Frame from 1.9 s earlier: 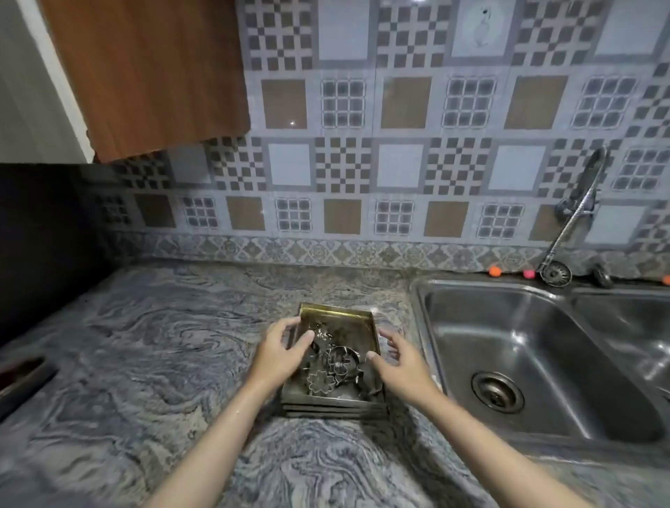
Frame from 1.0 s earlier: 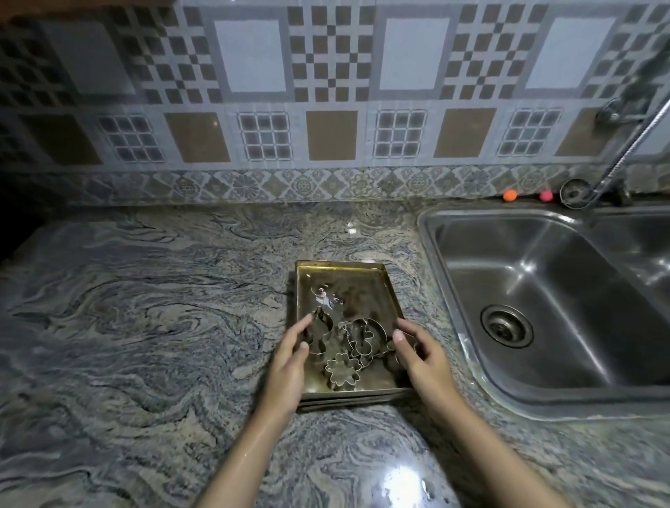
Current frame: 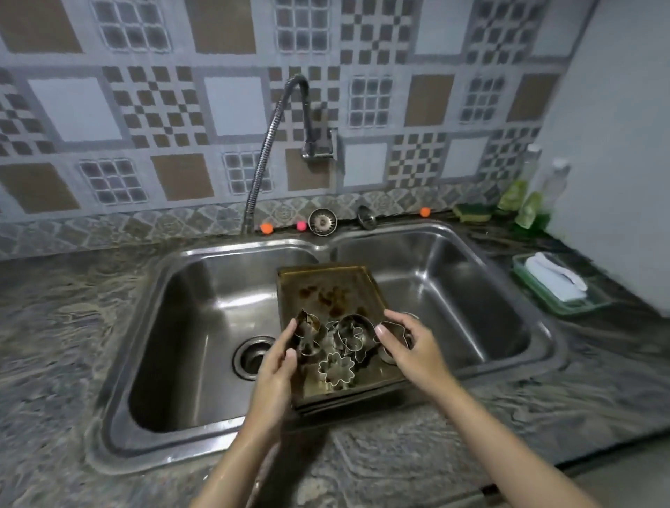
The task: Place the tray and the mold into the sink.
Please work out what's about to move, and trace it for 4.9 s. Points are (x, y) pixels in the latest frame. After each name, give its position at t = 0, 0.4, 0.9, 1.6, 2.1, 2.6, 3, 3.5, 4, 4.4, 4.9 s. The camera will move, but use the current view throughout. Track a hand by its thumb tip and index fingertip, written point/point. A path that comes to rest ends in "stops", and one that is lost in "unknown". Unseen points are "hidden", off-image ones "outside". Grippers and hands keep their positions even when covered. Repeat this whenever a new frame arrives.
gold metal tray with dark spots: (337, 330) (405, 304) (402, 304) (399, 313) stops
metal cookie cutters with flower shape: (330, 359) (398, 324) (396, 324) (396, 339) (396, 339) (397, 340) (399, 341) (398, 338) (403, 360) (399, 383) (397, 380)
bunch of nested metal cookie cutters: (357, 335) (430, 300) (423, 302) (418, 313) (419, 316) (419, 316) (423, 312) (432, 310) (451, 334) (452, 365) (448, 362)
left hand: (303, 345)/(303, 318) (379, 309)/(381, 286) (382, 312)/(382, 295) (390, 315)/(372, 304) (417, 346)/(397, 312) (417, 348)/(399, 311) (420, 347)/(400, 314) (415, 333)/(408, 326) (413, 348)/(417, 341) (408, 373)/(416, 372) (403, 336)/(391, 321)
right hand: (378, 330)/(381, 313) (443, 298)/(442, 288) (436, 304)/(437, 297) (425, 312)/(426, 294) (426, 337)/(405, 304) (423, 337)/(410, 313) (426, 331)/(418, 308) (434, 331)/(428, 306) (460, 354)/(441, 328) (469, 379)/(440, 358) (439, 327)/(434, 314)

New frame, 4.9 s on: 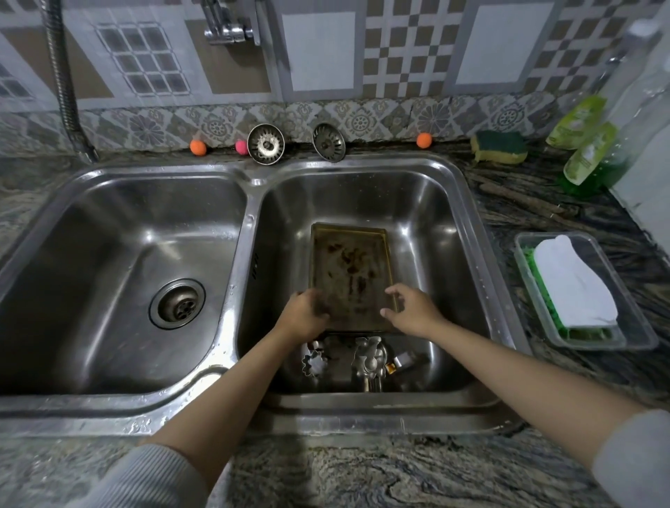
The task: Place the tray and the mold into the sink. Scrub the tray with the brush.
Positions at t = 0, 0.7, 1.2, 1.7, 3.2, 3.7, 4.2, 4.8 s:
gold metal tray with dark spots: (352, 278) (351, 260) (358, 258) (366, 248) (330, 235) (355, 245) (341, 227) (334, 245)
white scrub brush with green bristles: (572, 284) (572, 284) (561, 277) (590, 258) (336, 217) (362, 174) (295, 225) (355, 204)
left hand: (326, 316)/(322, 291) (319, 303)/(318, 265) (317, 297)/(324, 254) (315, 267)/(324, 240) (268, 238)/(272, 209) (293, 238)/(302, 207) (278, 242)/(277, 215) (269, 250)/(273, 219)
right hand: (381, 311)/(385, 290) (388, 272)/(396, 261) (546, 271)/(561, 236) (569, 251)/(593, 211) (329, 226)/(341, 180) (351, 175)/(375, 132) (289, 242)/(301, 184) (346, 208)/(367, 163)

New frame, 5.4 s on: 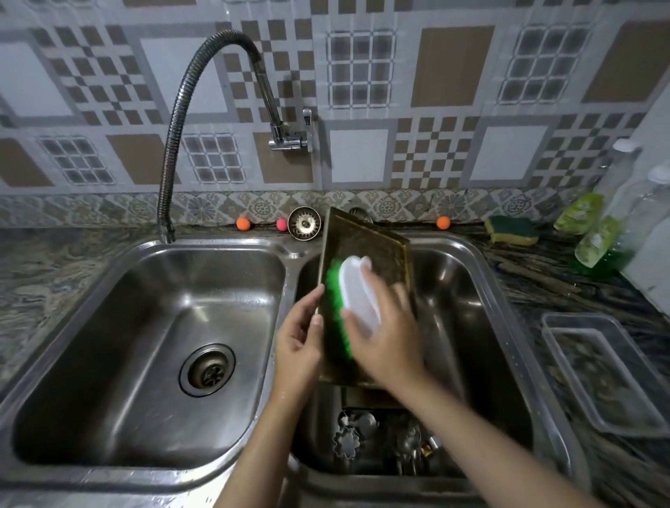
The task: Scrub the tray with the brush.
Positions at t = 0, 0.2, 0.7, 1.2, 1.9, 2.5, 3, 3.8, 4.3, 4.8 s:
gold metal tray with dark spots: (366, 299) (371, 317) (340, 299) (365, 303) (395, 311) (380, 312) (402, 331) (385, 325) (378, 303) (365, 309)
white scrub brush with green bristles: (353, 297) (405, 273) (435, 260) (447, 295) (431, 292) (401, 319) (430, 262) (373, 290) (423, 296) (372, 349)
left hand: (323, 314)/(326, 287) (323, 322)/(329, 294) (285, 321)/(288, 292) (303, 325)/(305, 300) (397, 290)/(396, 265) (354, 307)/(346, 269) (375, 322)/(367, 283) (352, 320)/(349, 283) (351, 303)/(339, 268) (339, 315)/(332, 276)
right hand: (346, 308)/(365, 261) (394, 278)/(418, 239) (419, 264)/(454, 220) (428, 313)/(431, 282) (410, 307)/(422, 275) (388, 337)/(412, 272) (415, 258)/(446, 220) (365, 300)/(388, 244) (406, 298)/(440, 257) (361, 361)/(390, 307)

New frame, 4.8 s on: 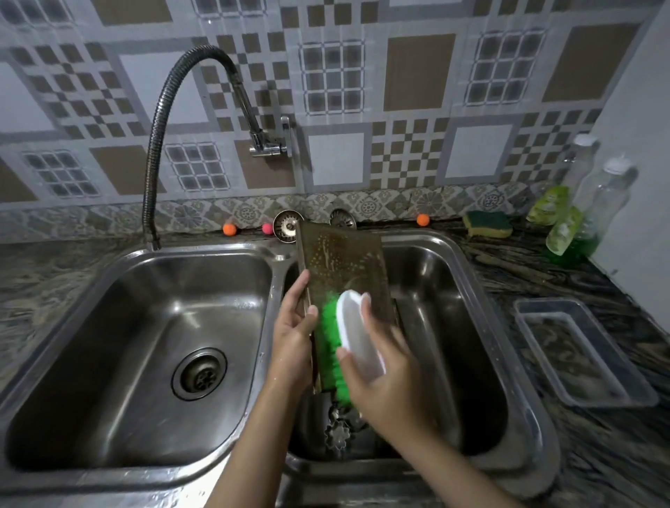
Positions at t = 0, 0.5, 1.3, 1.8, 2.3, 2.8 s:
gold metal tray with dark spots: (345, 304) (339, 318) (369, 306) (378, 324) (350, 330) (218, 316)
white scrub brush with green bristles: (351, 340) (352, 356) (400, 300) (437, 299) (422, 281) (357, 294)
left hand: (321, 311)/(313, 274) (313, 322)/(304, 285) (370, 352)/(350, 287) (353, 328)/(346, 291) (288, 336)/(299, 310) (157, 337)/(168, 309)
right hand: (341, 352)/(366, 300) (342, 371)/(367, 313) (357, 297)/(391, 266) (412, 297)/(425, 268) (401, 287)/(407, 258) (344, 291)/(356, 267)

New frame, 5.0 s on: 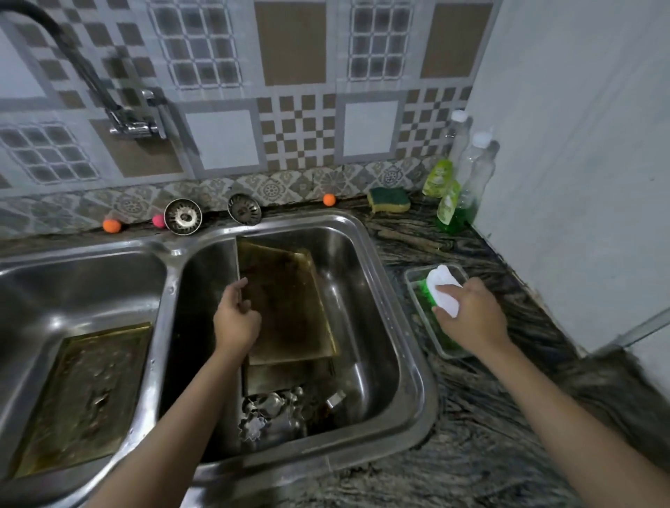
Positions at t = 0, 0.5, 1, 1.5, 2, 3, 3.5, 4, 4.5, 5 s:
gold metal tray with brown patina: (285, 304) (287, 317) (267, 312) (284, 317) (247, 289) (270, 309) (228, 290) (276, 296) (270, 312) (270, 312)
white scrub brush with green bristles: (442, 293) (391, 287) (244, 299) (275, 256) (256, 308) (274, 247) (335, 259) (325, 258) (298, 282) (282, 282)
left hand: (250, 315)/(248, 283) (237, 318)/(233, 287) (213, 323)/(208, 287) (228, 314)/(228, 281) (192, 303)/(186, 272) (228, 305)/(228, 274) (167, 308)/(160, 279) (217, 301)/(219, 286) (259, 279)/(281, 264) (256, 303)/(248, 269)
right hand: (436, 307)/(441, 286) (384, 283)/(384, 259) (242, 318)/(237, 286) (267, 263)/(271, 241) (253, 325)/(249, 294) (264, 254)/(270, 230) (317, 279)/(324, 241) (306, 291)/(302, 263) (275, 319)/(288, 272) (274, 294)/(280, 249)

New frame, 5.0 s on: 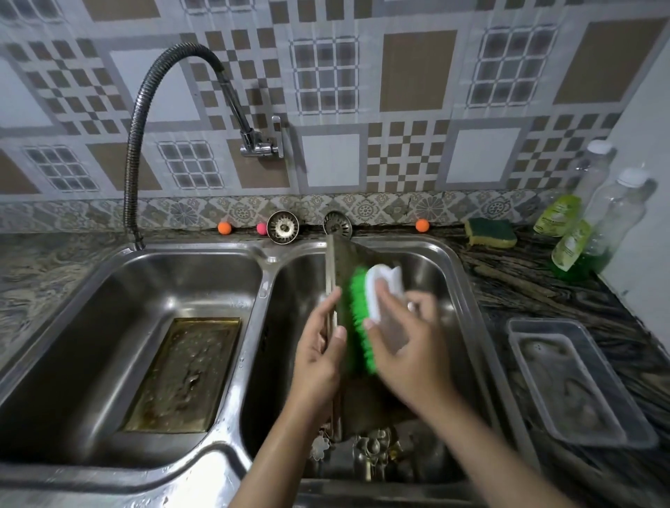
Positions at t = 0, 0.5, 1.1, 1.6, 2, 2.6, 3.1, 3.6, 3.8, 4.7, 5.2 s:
gold metal tray with brown patina: (361, 340) (341, 325) (362, 349) (360, 362) (330, 331) (337, 376) (355, 365) (239, 327) (190, 333) (187, 371) (187, 371)
white scrub brush with green bristles: (378, 312) (350, 356) (397, 303) (351, 312) (366, 340) (369, 365) (424, 346) (332, 344) (309, 354) (347, 366) (529, 354)
left hand: (349, 328)/(345, 292) (314, 321)/(302, 287) (332, 339)/(327, 303) (329, 337)/(325, 304) (322, 327)/(314, 289) (291, 324)/(345, 316) (300, 387)/(290, 358) (175, 359)/(182, 336) (131, 353)/(140, 334) (257, 298)/(259, 288) (327, 359)/(316, 357)
right hand: (367, 323)/(380, 278) (341, 373)/(342, 325) (387, 299)/(397, 273) (343, 317)/(348, 282) (350, 348)/(371, 306) (342, 400)/(366, 340) (397, 370)/(416, 327) (318, 324)/(344, 304) (296, 336)/(323, 319) (333, 361)/(360, 334) (512, 349)/(539, 317)

